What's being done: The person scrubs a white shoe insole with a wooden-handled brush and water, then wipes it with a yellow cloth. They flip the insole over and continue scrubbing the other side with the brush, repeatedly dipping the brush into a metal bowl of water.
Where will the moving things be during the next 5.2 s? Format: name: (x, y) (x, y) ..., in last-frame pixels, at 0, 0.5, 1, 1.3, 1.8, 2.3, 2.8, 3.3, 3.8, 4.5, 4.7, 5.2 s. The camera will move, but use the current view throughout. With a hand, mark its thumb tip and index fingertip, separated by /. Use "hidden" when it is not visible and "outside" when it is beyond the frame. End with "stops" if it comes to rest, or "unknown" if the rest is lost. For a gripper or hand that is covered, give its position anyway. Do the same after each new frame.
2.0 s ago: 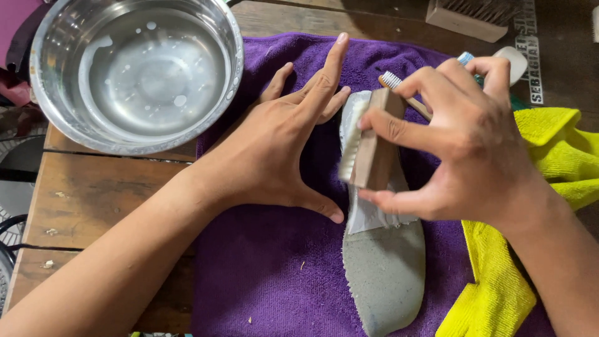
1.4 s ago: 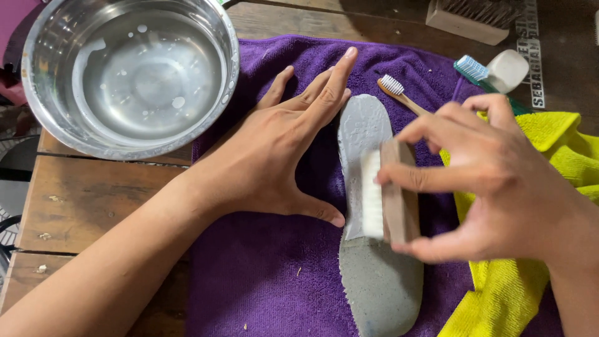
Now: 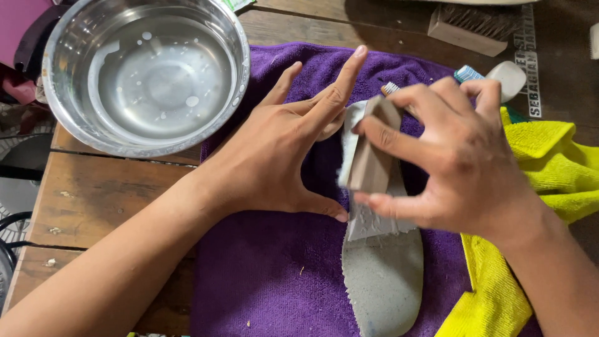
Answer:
wooden brush with white bristles: (369, 147) (393, 143) (409, 212) (408, 197) (401, 194) (405, 169) (406, 218) (402, 187) (391, 215) (427, 192) (438, 134) (196, 45)
left hand: (349, 230)/(357, 58) (348, 228)/(377, 74) (352, 164)/(385, 132) (357, 169)/(388, 135) (350, 181)/(384, 136) (348, 179)/(380, 137) (348, 185)/(379, 125) (353, 186)/(374, 106) (351, 187)/(372, 106) (351, 189)/(371, 109) (350, 187)/(372, 108) (346, 184)/(351, 121)
right hand: (353, 198)/(365, 128) (381, 199)/(396, 136) (413, 261)/(392, 208) (404, 248)/(394, 186) (392, 244)/(384, 187) (390, 224)/(394, 163) (405, 264)/(394, 208) (374, 234)/(394, 179) (346, 249)/(399, 201) (400, 219)/(426, 165) (432, 165)/(440, 97) (188, 107)/outside

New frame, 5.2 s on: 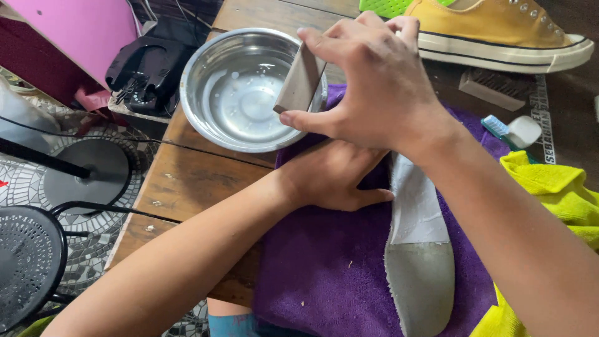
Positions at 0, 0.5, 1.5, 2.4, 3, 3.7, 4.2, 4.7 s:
wooden brush with white bristles: (301, 80) (280, 94) (306, 99) (461, 97) (484, 172) (503, 158) (518, 146) (493, 163)
white and grey shoe insole: (418, 232) (417, 232) (417, 232) (422, 234) (414, 237) (389, 232) (374, 194) (391, 218)
left hand: (390, 198)/(399, 148) (391, 201)/(397, 151) (386, 199)/(390, 154) (389, 203)/(415, 130) (386, 199)/(433, 151) (372, 162)/(371, 132) (300, 180)/(302, 181) unknown
right hand: (285, 121)/(302, 39) (260, 125)/(281, 65) (284, 133)/(319, 67) (494, 84)/(490, 113) (532, 170)/(472, 140) (564, 154)/(486, 132) (581, 152)/(510, 112) (537, 181)/(517, 108)

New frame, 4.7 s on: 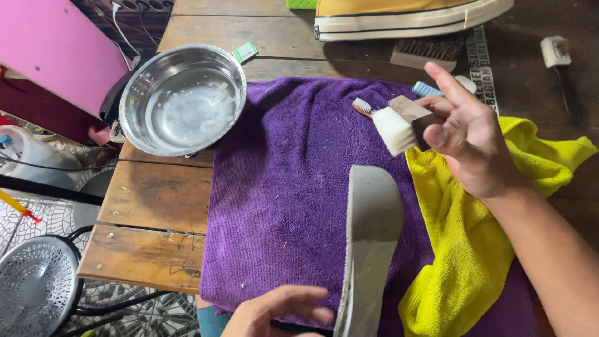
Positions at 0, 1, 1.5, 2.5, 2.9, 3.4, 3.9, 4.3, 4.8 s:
wooden brush with white bristles: (406, 125) (397, 132) (391, 134) (369, 171) (365, 176) (363, 162) (349, 208) (345, 178) (354, 168)
white and grey shoe insole: (297, 192) (344, 229) (345, 220) (334, 208) (335, 211) (337, 212) (327, 217) (332, 218) (335, 215)
right hand: (431, 134)/(429, 67) (424, 137)/(403, 83) (411, 149)/(394, 106) (373, 206)/(365, 149) (364, 209)/(356, 158) (358, 206)/(353, 151) (345, 240)/(340, 184) (337, 223)/(335, 171) (340, 205)/(345, 157)

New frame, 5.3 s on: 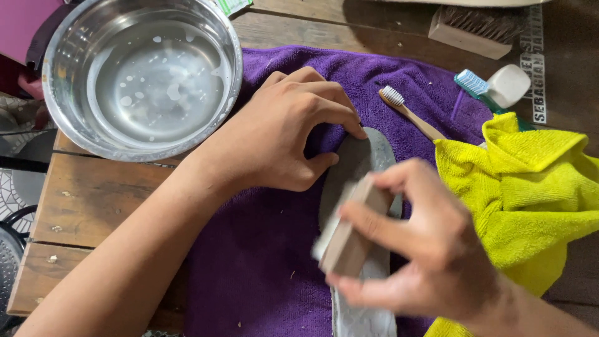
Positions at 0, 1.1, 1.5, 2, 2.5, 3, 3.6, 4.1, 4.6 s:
wooden brush with white bristles: (351, 229) (381, 177) (359, 210) (376, 160) (359, 196) (363, 169) (360, 163) (351, 197) (363, 190)
left hand: (328, 160)/(361, 142) (330, 161)/(363, 126) (331, 164)/(370, 82) (333, 162)/(371, 79) (331, 160)/(373, 70) (330, 161)/(371, 77) (322, 159)/(370, 75) (325, 157)/(369, 72) (324, 160)/(368, 78)
right hand: (331, 265)/(348, 207) (357, 222)/(378, 168) (347, 241)/(362, 189) (356, 205)/(376, 153) (345, 227)/(357, 174) (349, 207)/(362, 156) (347, 206)/(359, 153) (343, 233)/(354, 173) (352, 235)/(361, 180)

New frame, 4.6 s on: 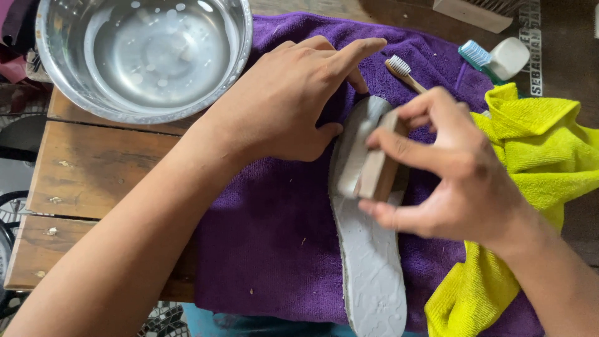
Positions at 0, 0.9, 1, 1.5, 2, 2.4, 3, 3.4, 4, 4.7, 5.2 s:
wooden brush with white bristles: (373, 157) (396, 117) (394, 120) (389, 179) (412, 151) (433, 140) (189, 24) (192, 29) (234, 22) (411, 132) (407, 126)
white and grey shoe insole: (368, 218) (368, 215) (367, 214) (365, 222) (367, 216) (368, 214) (368, 212) (368, 212) (368, 207) (367, 200) (368, 197)
left hand: (331, 130)/(380, 42) (338, 150)/(391, 66) (338, 150)/(388, 74) (339, 156)/(372, 97) (339, 158)/(376, 98) (373, 143)/(381, 84) (388, 156)/(376, 96) (387, 156)/(392, 76) (390, 165)/(369, 100) (340, 111)/(359, 107) (353, 110)/(365, 106)
right hand: (360, 203)/(371, 146) (382, 157)/(405, 93) (374, 161)/(394, 105) (375, 223)/(380, 163) (400, 198)/(408, 141) (442, 194)/(441, 93) (176, 73)/outside (178, 75)/outside (233, 79)/outside (412, 177)/(441, 54) (400, 183)/(400, 120)

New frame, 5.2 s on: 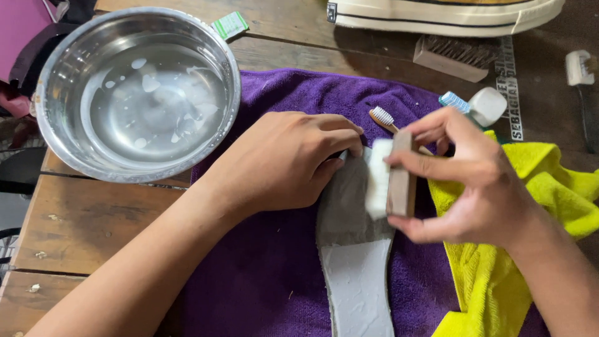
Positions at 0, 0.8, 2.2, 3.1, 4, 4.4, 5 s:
wooden brush with white bristles: (392, 178) (386, 248) (393, 203) (369, 238) (350, 204) (354, 173) (358, 172)
white and grey shoe insole: (356, 251) (350, 254) (355, 257) (343, 262) (352, 267) (354, 262) (354, 259)
left hand: (338, 165)/(350, 160) (336, 167)/(357, 157) (338, 166)/(358, 154) (338, 168)/(355, 156) (319, 176)/(365, 127) (322, 177)/(363, 132) (325, 174)/(363, 135)
right hand: (389, 233)/(384, 173) (383, 280)/(374, 230) (393, 260)/(383, 211) (358, 268)/(361, 222) (334, 238)/(349, 193) (340, 226)/(353, 176) (346, 214)/(360, 164)

